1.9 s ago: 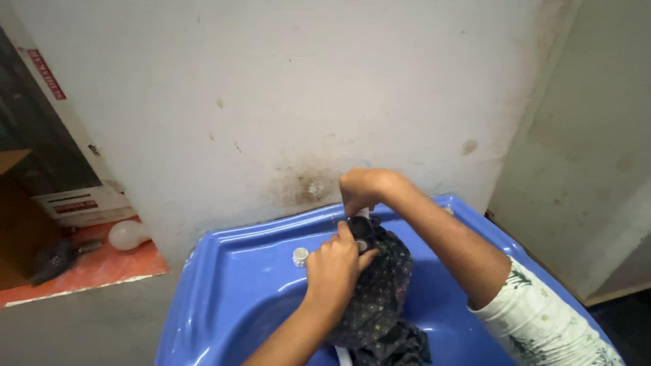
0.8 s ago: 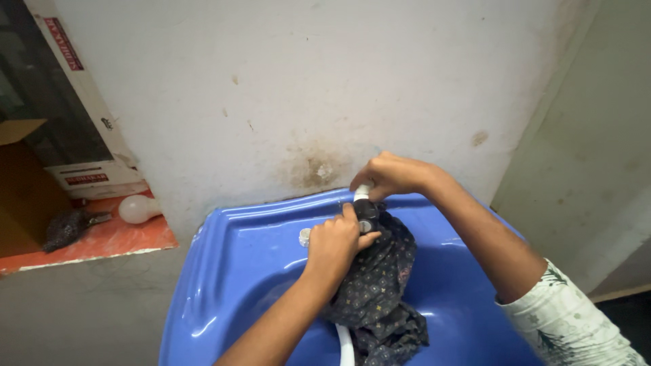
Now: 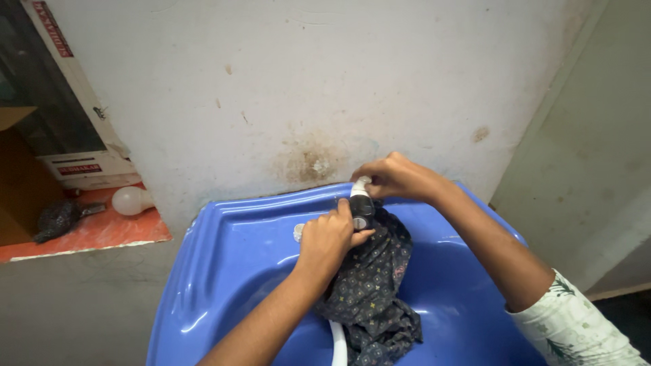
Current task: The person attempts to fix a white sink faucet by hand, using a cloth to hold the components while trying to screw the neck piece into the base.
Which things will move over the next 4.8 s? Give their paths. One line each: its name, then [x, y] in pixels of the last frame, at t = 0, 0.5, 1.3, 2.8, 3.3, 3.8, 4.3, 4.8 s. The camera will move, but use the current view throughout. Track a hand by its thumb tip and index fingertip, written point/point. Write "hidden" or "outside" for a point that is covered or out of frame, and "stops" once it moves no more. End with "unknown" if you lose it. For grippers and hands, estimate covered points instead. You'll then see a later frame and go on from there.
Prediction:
right hand: [370, 193]/[356, 180] [366, 189]/[355, 176] [363, 188]/[353, 177] [408, 179]/[401, 183] [370, 204]/[358, 189] [385, 206]/[379, 193] [379, 167]/[360, 168] [367, 172]/[360, 188]

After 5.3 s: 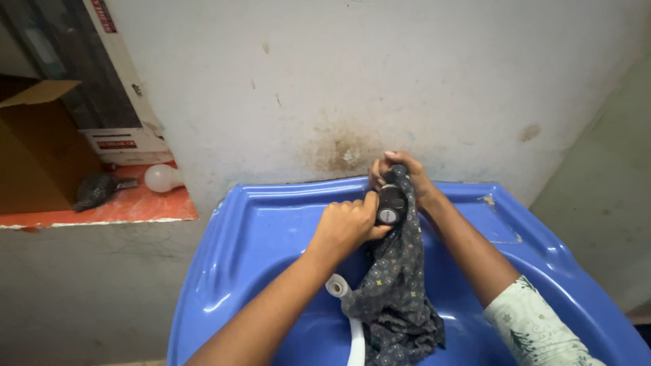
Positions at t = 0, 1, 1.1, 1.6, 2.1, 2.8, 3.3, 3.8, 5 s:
dark patterned cloth: [397, 283] [399, 286] [398, 286] [401, 285] [398, 287] [395, 287] [400, 293] [397, 295] [411, 281]
white faucet base with black knob: [391, 203] [388, 206] [388, 207] [387, 206] [381, 201] [377, 196] [383, 202] [374, 193] [378, 194]
left hand: [392, 227]/[367, 207] [387, 227]/[365, 200] [387, 226]/[365, 199] [388, 224]/[364, 202] [378, 226]/[365, 191] [266, 192]/[268, 194] [275, 214]/[284, 213] [284, 218]/[288, 217] [309, 196]/[286, 207]
right hand: [390, 153]/[395, 179] [380, 168]/[389, 180] [376, 171]/[389, 180] [374, 174]/[383, 184] [368, 171]/[384, 175] [389, 181]/[373, 174] [410, 184]/[397, 180] [397, 191]/[384, 174] [411, 160]/[404, 164]

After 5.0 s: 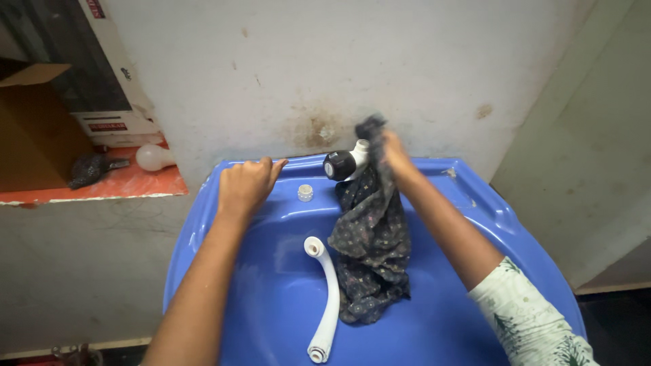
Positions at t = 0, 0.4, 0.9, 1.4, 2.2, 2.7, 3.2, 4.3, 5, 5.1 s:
dark patterned cloth: [372, 236] [368, 237] [364, 237] [383, 212] [365, 266] [361, 268] [347, 261] [367, 273] [371, 287] [370, 287]
white curved faucet spout: [333, 298] [333, 298] [333, 298] [333, 298] [324, 287] [333, 300] [330, 296] [332, 253] [390, 297] [393, 300]
left hand: [283, 163]/[262, 174] [282, 166]/[266, 179] [294, 174]/[280, 180] [338, 217]/[334, 216] [316, 247]/[320, 244] [317, 279]/[321, 276] [305, 294]/[307, 285] [335, 222]/[349, 206] [337, 248]/[336, 230] [333, 254]/[333, 245]
right hand: [377, 131]/[371, 135] [355, 146]/[357, 137] [364, 158]/[361, 151] [411, 123]/[413, 114] [356, 225]/[356, 214] [347, 229]/[344, 209] [338, 247]/[335, 221] [348, 231]/[344, 203] [352, 245]/[356, 235] [347, 248]/[351, 236]

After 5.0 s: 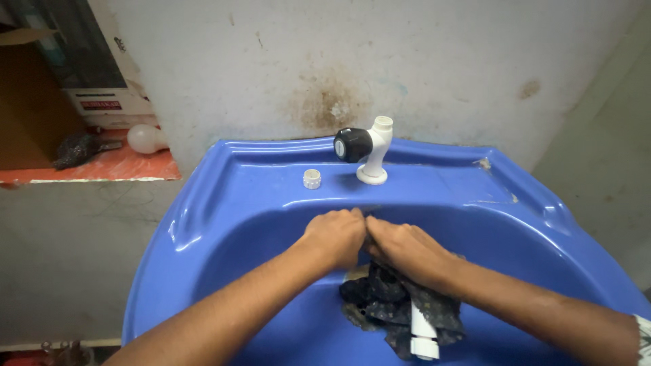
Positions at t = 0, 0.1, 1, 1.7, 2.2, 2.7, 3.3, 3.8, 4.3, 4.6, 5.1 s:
dark patterned cloth: [395, 303] [393, 303] [414, 295] [397, 304] [408, 296] [405, 290] [397, 304] [410, 283] [399, 275] [398, 273] [401, 269]
white curved faucet spout: [420, 317] [423, 321] [383, 308] [432, 320] [391, 320] [370, 306] [425, 321] [363, 194] [341, 149] [348, 150] [350, 143]
left hand: [350, 251]/[350, 229] [346, 259]/[346, 246] [375, 212]/[374, 209] [349, 259]/[348, 248] [343, 240]/[344, 228] [361, 206]/[355, 207] [344, 259]/[342, 251] [336, 194]/[336, 192] [307, 151]/[300, 148] [310, 156]/[302, 154] [308, 151]/[298, 149]
right hand: [370, 248]/[375, 235] [364, 252]/[369, 237] [386, 248]/[371, 231] [362, 249]/[368, 233] [361, 239]/[364, 232] [376, 239]/[374, 240] [362, 252]/[367, 237] [377, 213]/[368, 212] [374, 210]/[357, 183] [405, 167]/[385, 198] [417, 152]/[386, 187]

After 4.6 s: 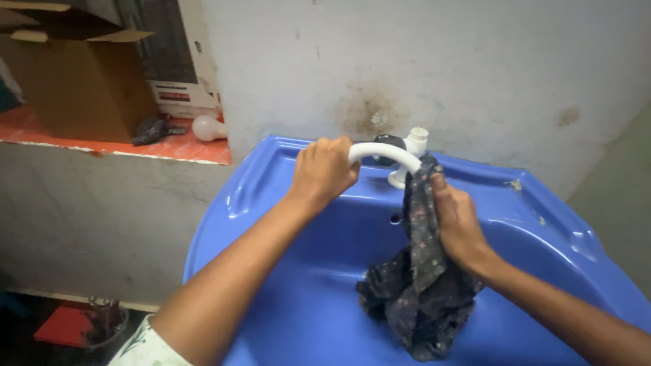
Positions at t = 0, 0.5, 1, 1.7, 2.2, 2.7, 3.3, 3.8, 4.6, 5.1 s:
dark patterned cloth: [422, 272] [425, 269] [428, 274] [427, 285] [419, 280] [417, 267] [416, 298] stops
white curved faucet spout: [390, 151] [392, 144] [388, 130] [381, 131] [369, 124] [345, 105] [363, 122] [367, 124] [371, 120] [374, 122]
left hand: [353, 157]/[346, 155] [352, 152]/[343, 149] [339, 144]/[335, 145] [337, 138]/[332, 139] [326, 125]/[321, 131] [299, 118]/[296, 122] [312, 123]/[308, 126] [315, 126]/[312, 127] [317, 126]/[312, 129] [319, 130]/[315, 130]
right hand: [440, 175]/[418, 203] [454, 162]/[420, 192] [414, 216]/[421, 214] [406, 226]/[415, 229] [403, 225]/[396, 205] [485, 158]/[421, 163] [411, 207]/[417, 181] [410, 207]/[403, 187] [441, 180]/[412, 174] [437, 185]/[413, 176]

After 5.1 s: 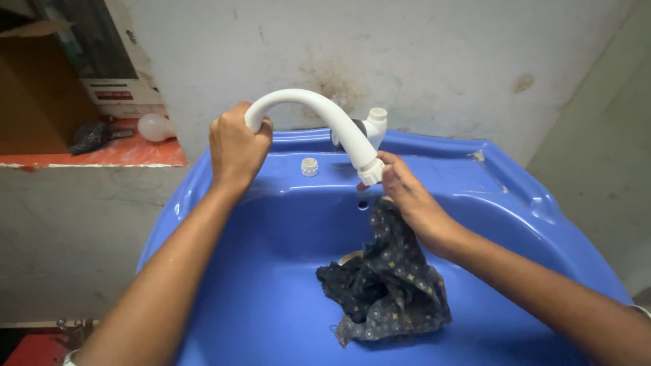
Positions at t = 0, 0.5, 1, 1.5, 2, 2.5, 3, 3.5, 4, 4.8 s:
white curved faucet spout: [320, 104] [321, 123] [335, 113] [345, 118] [361, 59] [391, 18] [393, 29] [406, 33] [401, 80] [396, 14]
left hand: [263, 118]/[260, 118] [273, 142]/[271, 137] [281, 128]/[266, 129] [288, 128]/[273, 128] [291, 67]/[287, 54] [372, 8]/outside [392, 28]/outside [389, 18]/[390, 3] [387, 19]/[390, 2] [409, 8]/[402, 12]
right hand: [390, 167]/[368, 159] [380, 181]/[344, 214] [380, 175]/[382, 158] [370, 200]/[379, 162] [377, 144]/[388, 98] [384, 88]/[390, 59] [371, 108]/[388, 70] [377, 105]/[391, 62] [422, 99]/[410, 53] [388, 47]/[386, 42]

